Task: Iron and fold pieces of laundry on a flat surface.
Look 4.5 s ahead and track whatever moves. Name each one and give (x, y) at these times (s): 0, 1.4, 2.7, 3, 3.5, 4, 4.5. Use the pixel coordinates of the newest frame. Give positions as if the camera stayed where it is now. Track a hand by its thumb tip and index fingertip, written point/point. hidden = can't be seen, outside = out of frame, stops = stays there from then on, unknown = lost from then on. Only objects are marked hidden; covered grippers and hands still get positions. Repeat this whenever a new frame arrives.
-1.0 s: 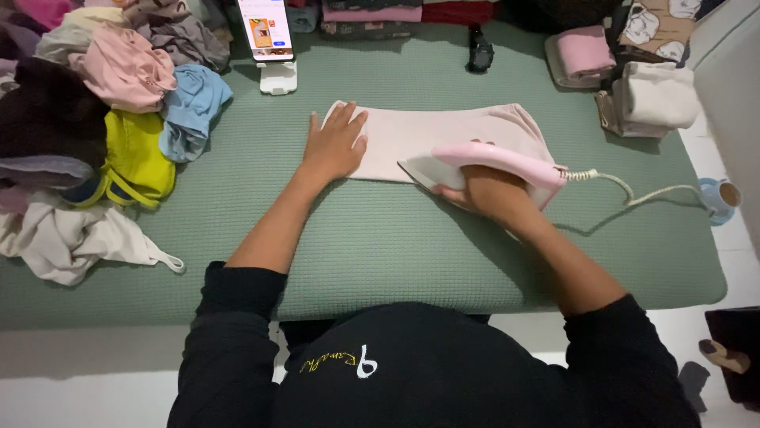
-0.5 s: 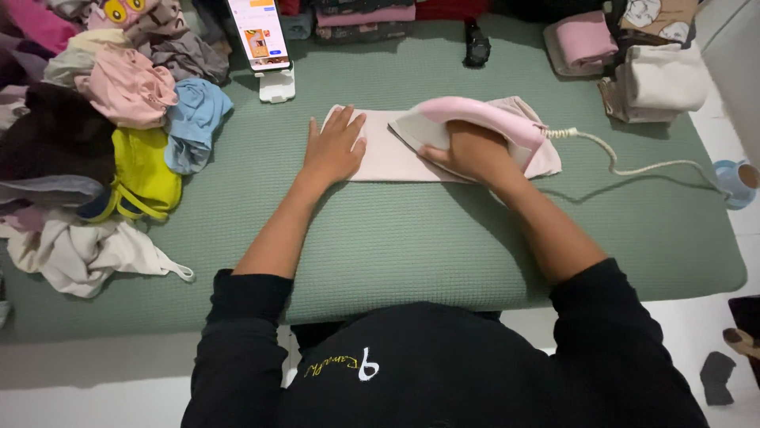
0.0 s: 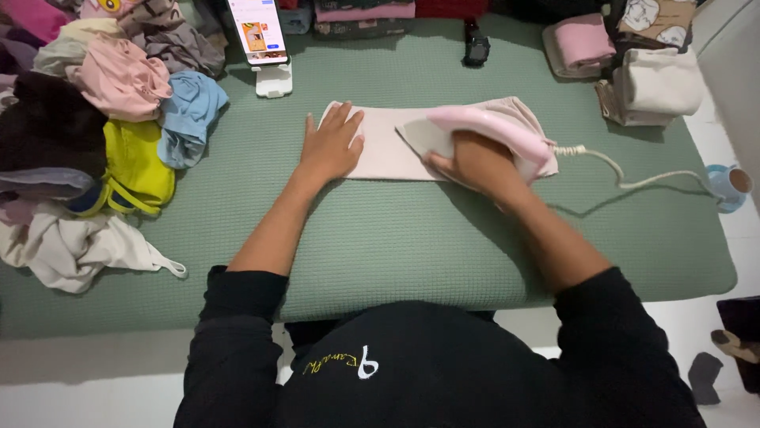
pink and white clothes iron: (477, 141) (491, 139) (564, 140) (552, 126) (528, 153) (519, 147) (560, 143)
right hand: (425, 158)/(451, 130) (440, 139)/(472, 116) (509, 134)/(546, 123) (500, 121)/(539, 103) (476, 155)/(507, 133) (467, 145)/(499, 122) (506, 137)/(544, 115)

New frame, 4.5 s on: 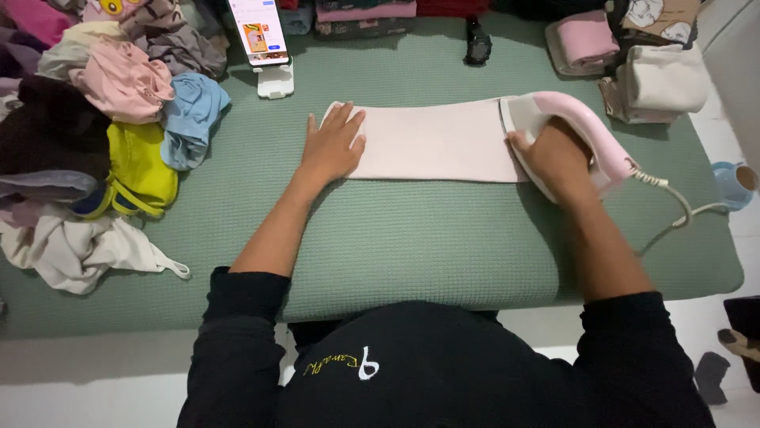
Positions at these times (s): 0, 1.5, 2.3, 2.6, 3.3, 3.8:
pink and white clothes iron: (562, 141) (462, 146) (450, 140) (449, 132) (463, 121) (585, 135)
left hand: (362, 140)/(360, 113) (356, 137)/(353, 110) (347, 134)/(353, 111) stops
right hand: (507, 135)/(546, 113) (409, 160)/(439, 140) (408, 167)/(425, 129) (405, 158)/(425, 126) (419, 152)/(444, 116) (525, 147)/(558, 123)

